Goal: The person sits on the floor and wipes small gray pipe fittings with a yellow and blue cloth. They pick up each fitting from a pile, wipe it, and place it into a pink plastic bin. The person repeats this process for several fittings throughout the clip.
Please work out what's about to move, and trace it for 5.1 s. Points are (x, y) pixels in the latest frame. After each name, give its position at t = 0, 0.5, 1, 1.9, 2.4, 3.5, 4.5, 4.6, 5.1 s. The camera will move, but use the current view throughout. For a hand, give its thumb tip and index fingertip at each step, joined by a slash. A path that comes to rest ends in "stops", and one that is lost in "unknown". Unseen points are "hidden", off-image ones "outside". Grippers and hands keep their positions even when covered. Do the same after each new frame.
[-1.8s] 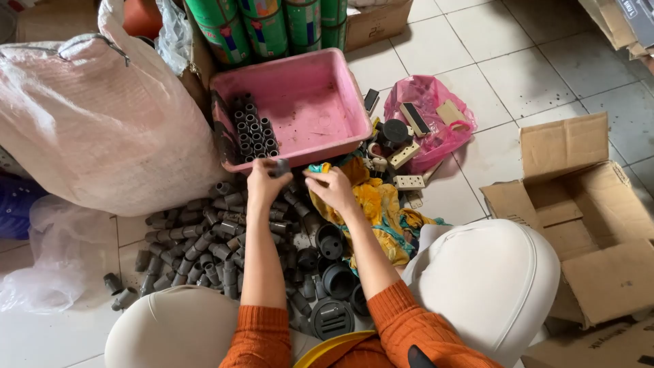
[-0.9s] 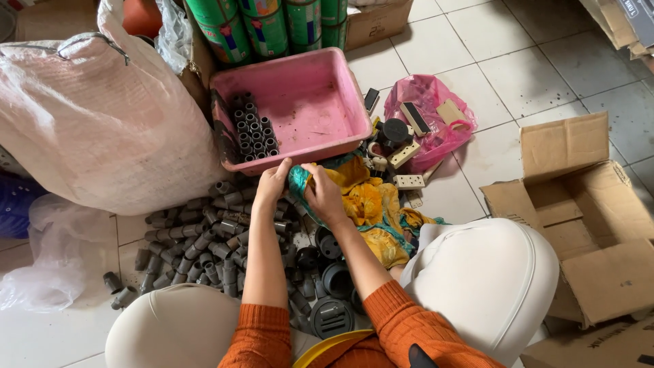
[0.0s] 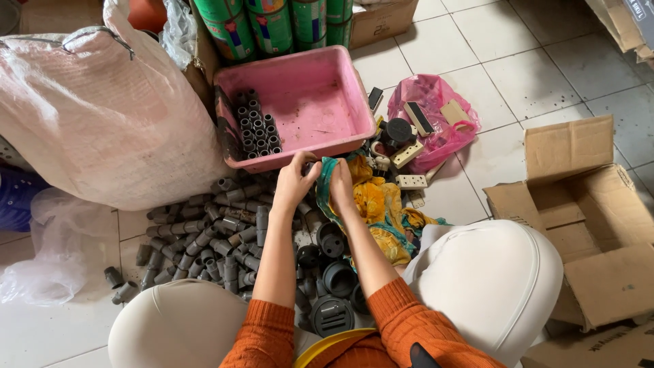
small gray pipe fitting: (312, 168) (310, 167) (309, 166) (309, 166) (302, 163) (284, 163) (317, 167) (318, 169) (313, 165)
left hand: (320, 165)/(316, 156) (315, 166)/(314, 167) (312, 161)/(311, 164) (312, 164)/(309, 172) (292, 153)/(296, 159) (290, 158)/(279, 149) (320, 177)/(320, 172) (323, 180)/(323, 174) (317, 172)/(314, 170)
right hand: (337, 158)/(329, 161) (332, 174)/(332, 164) (328, 168)/(326, 159) (330, 168)/(332, 161) (325, 169)/(333, 156) (304, 187)/(296, 177) (333, 172)/(327, 167) (334, 173)/(330, 171) (332, 173)/(329, 161)

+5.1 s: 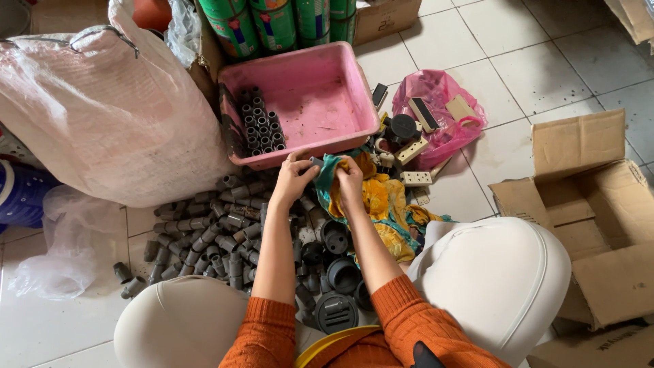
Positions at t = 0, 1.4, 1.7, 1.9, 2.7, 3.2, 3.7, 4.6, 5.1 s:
small gray pipe fitting: (315, 163) (315, 162) (300, 157) (294, 162) (285, 163) (286, 164) (286, 163) (290, 164) (300, 165)
left hand: (319, 169)/(316, 167) (317, 158)/(308, 158) (303, 151)/(297, 157) (299, 156)/(281, 149) (302, 161)/(292, 154) (302, 164)/(290, 157) (303, 162)/(290, 156) (310, 164)/(291, 160) (303, 165)/(295, 156)
right hand: (334, 170)/(331, 158) (348, 163)/(346, 153) (319, 174)/(317, 164) (299, 192)/(293, 187) (292, 205)/(290, 197) (291, 210)/(290, 203) (291, 213)/(289, 206) (299, 211)/(297, 207) (295, 199)/(293, 189)

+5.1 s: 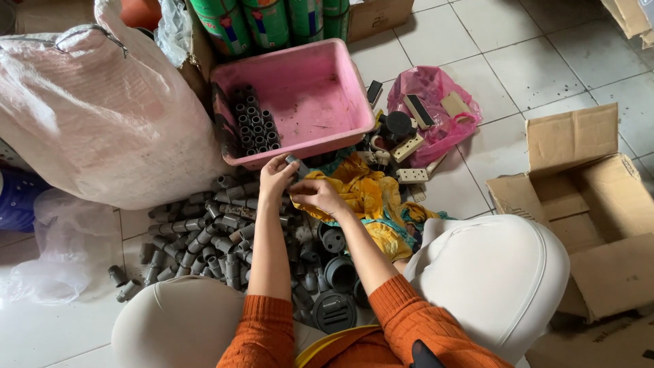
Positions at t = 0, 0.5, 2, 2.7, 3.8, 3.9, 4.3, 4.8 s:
small gray pipe fitting: (293, 164) (296, 163) (319, 164) (326, 161) (321, 169) (320, 167) (317, 159) (300, 156)
left hand: (297, 163)/(288, 155) (296, 162)/(289, 157) (319, 169)/(321, 167) (344, 172)/(336, 169) (324, 177)/(324, 174) (323, 173)/(318, 167) (305, 155)/(307, 159) (311, 157)/(303, 156)
right hand: (289, 198)/(287, 188) (298, 191)/(294, 174) (325, 152)/(326, 145) (331, 151)/(342, 139) (316, 157)/(314, 161) (322, 155)/(321, 158) (356, 146)/(332, 160) (305, 158)/(314, 137)

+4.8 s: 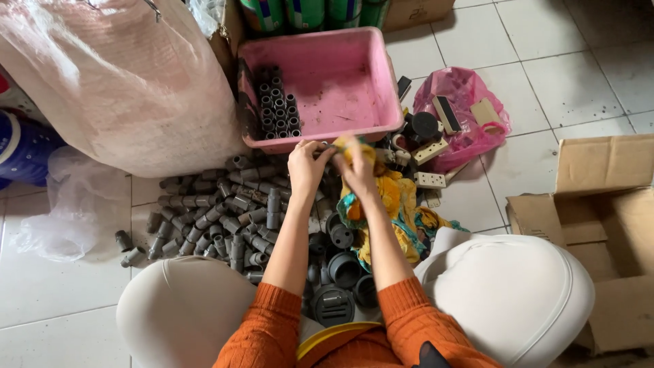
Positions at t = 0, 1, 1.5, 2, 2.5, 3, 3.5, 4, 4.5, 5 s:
yellow and blue cloth: (390, 202) (384, 191) (383, 177) (385, 176) (365, 196) (388, 178) (387, 182) (397, 187) (387, 190) (392, 199)
small gray pipe fitting: (325, 149) (282, 79) (289, 78) (273, 78) stops
left hand: (335, 151)/(326, 148) (284, 79)/(279, 75) (290, 80)/(287, 77) (277, 89)/(281, 93) (260, 123)/(261, 116) (293, 160)/(295, 155) (324, 181)/(328, 164) (329, 160)/(334, 159) (338, 148)/(331, 161) (350, 176)/(340, 158)
right hand: (329, 152)/(340, 131) (331, 138)/(335, 127) (327, 127)/(329, 122) (331, 128)/(331, 122) (365, 171)/(353, 152) (384, 156)/(379, 150) (406, 159)/(408, 150) (363, 153)/(366, 145) (347, 167)/(357, 163) (367, 164)/(357, 167)

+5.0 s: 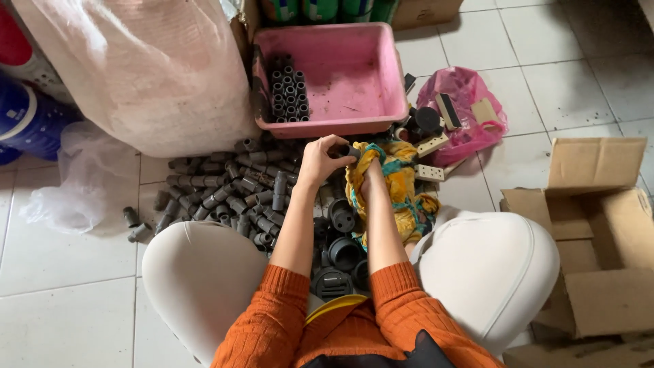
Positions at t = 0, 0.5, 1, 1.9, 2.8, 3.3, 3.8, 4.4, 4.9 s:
yellow and blue cloth: (392, 186) (395, 186) (409, 184) (400, 182) (398, 181) (395, 183) stops
small gray pipe fitting: (340, 150) (336, 138) (350, 142) (328, 137) (320, 146) (321, 144) (307, 148) (310, 152) (331, 158)
left hand: (355, 159)/(346, 141) (336, 130)/(333, 136) (351, 143)/(342, 142) (320, 135)/(322, 140) (310, 141)/(309, 145) (319, 144)/(319, 152) (313, 142)/(293, 143) (314, 145)/(304, 143) (331, 159)/(326, 149)
right hand: (370, 151)/(360, 154) (349, 143)/(352, 140) (358, 144)/(362, 141) (386, 154)/(373, 154) (334, 158)/(333, 162) (350, 148)/(341, 147) (327, 157)/(326, 161) (347, 161)/(347, 156) (343, 158)/(343, 158)

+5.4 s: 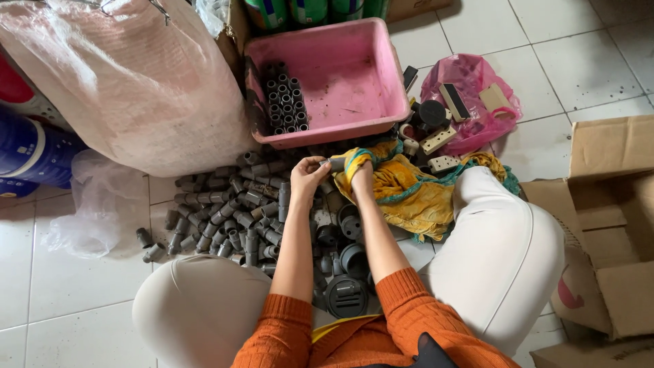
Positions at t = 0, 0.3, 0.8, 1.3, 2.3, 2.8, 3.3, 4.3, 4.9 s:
left hand: (331, 164)/(323, 157) (333, 171)/(325, 160) (333, 175)/(328, 160) (333, 177)/(335, 159) (337, 175)/(329, 167) (339, 175)/(335, 160) (338, 180)/(340, 164) (336, 180)/(334, 163) (335, 171)/(326, 160)
right hand: (363, 156)/(362, 155) (347, 158)/(350, 158) (343, 169)/(340, 162) (346, 164)/(352, 153) (347, 174)/(339, 161) (358, 173)/(372, 163) (365, 156)/(357, 162) (353, 170)/(357, 156) (346, 161)/(354, 147)

